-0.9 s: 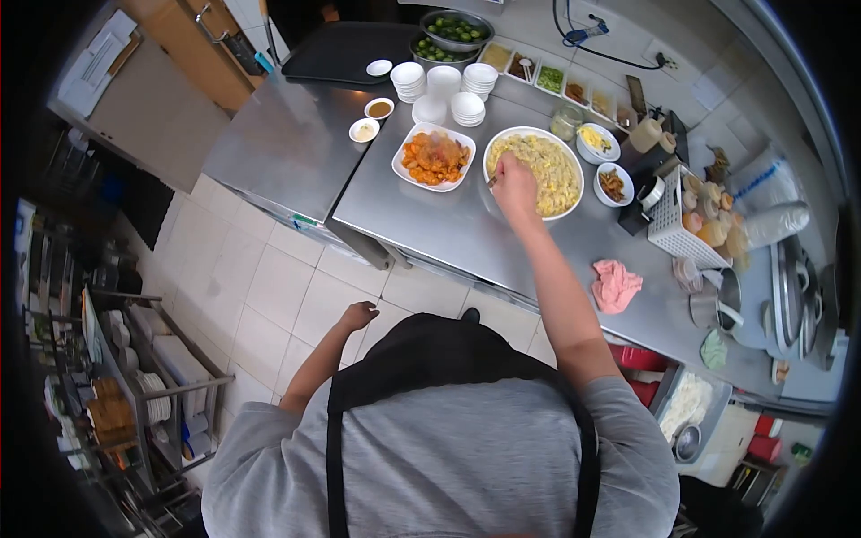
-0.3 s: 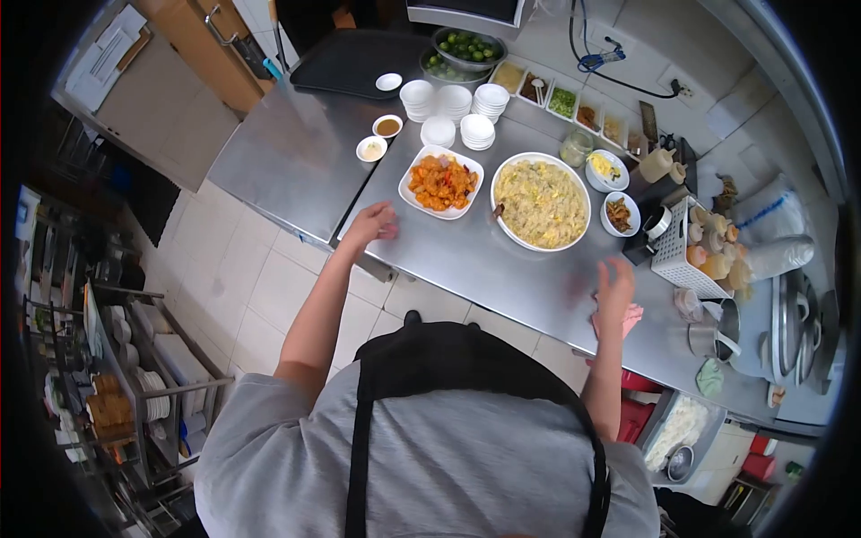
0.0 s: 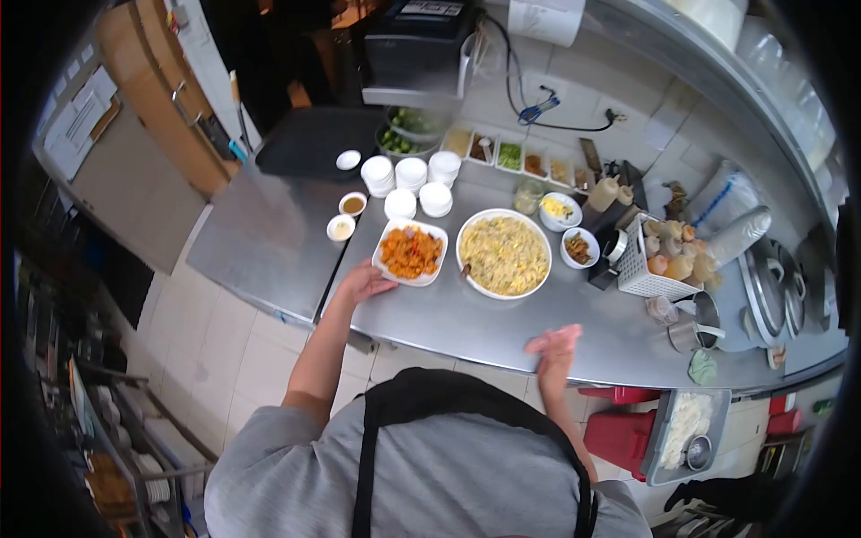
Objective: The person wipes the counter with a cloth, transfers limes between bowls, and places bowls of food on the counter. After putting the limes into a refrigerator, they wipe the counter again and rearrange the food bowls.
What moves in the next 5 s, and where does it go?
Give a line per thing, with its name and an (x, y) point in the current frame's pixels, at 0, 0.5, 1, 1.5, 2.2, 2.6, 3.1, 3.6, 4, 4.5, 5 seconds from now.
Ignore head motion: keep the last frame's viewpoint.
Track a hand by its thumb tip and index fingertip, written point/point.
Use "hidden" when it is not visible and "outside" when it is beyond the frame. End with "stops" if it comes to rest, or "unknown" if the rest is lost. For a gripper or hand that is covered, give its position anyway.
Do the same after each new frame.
white square dish of orange food: (410, 253) (422, 301) (420, 284) (436, 295) (393, 258) stops
large white bowl of yellow food: (503, 254) (503, 254) (503, 254) (503, 254) (503, 254) (503, 254) (503, 254) (503, 262) (520, 323) (534, 310) (506, 262)
pink cloth: (556, 342) (467, 323) (442, 332) (442, 322) (441, 309) (632, 342) (560, 297) (537, 362) (577, 332) (551, 361) (586, 343)
left hand: (383, 266)/(388, 254) (383, 312)/(394, 299) (383, 305)/(386, 281) (397, 315)/(409, 298) (369, 278)/(373, 271) (412, 310)/(419, 311) (484, 287)/(486, 286) (485, 289)/(483, 280) (479, 337)/(487, 330) (486, 316)/(498, 311) (473, 282)/(479, 276)
right hand: (547, 343)/(551, 329) (488, 295)/(464, 289) (452, 294)/(434, 286) (448, 279)/(423, 275) (438, 328)/(435, 304) (616, 340)/(636, 331) (553, 308)/(555, 289) (540, 356)/(533, 340) (579, 318)/(567, 294) (554, 333)/(549, 325) (544, 348)/(560, 330)

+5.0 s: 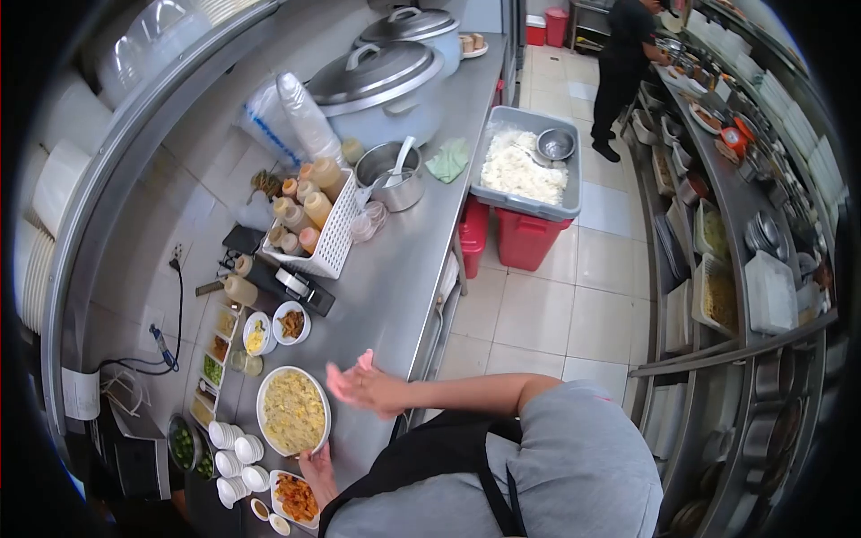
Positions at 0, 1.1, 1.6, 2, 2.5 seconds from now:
pink cloth: (350, 378) (382, 241) (405, 194) (397, 199) (386, 210)
right hand: (362, 406)/(344, 390) (377, 251)/(374, 238) (394, 191)/(398, 189) (395, 186)/(400, 187) (386, 194)/(392, 194)

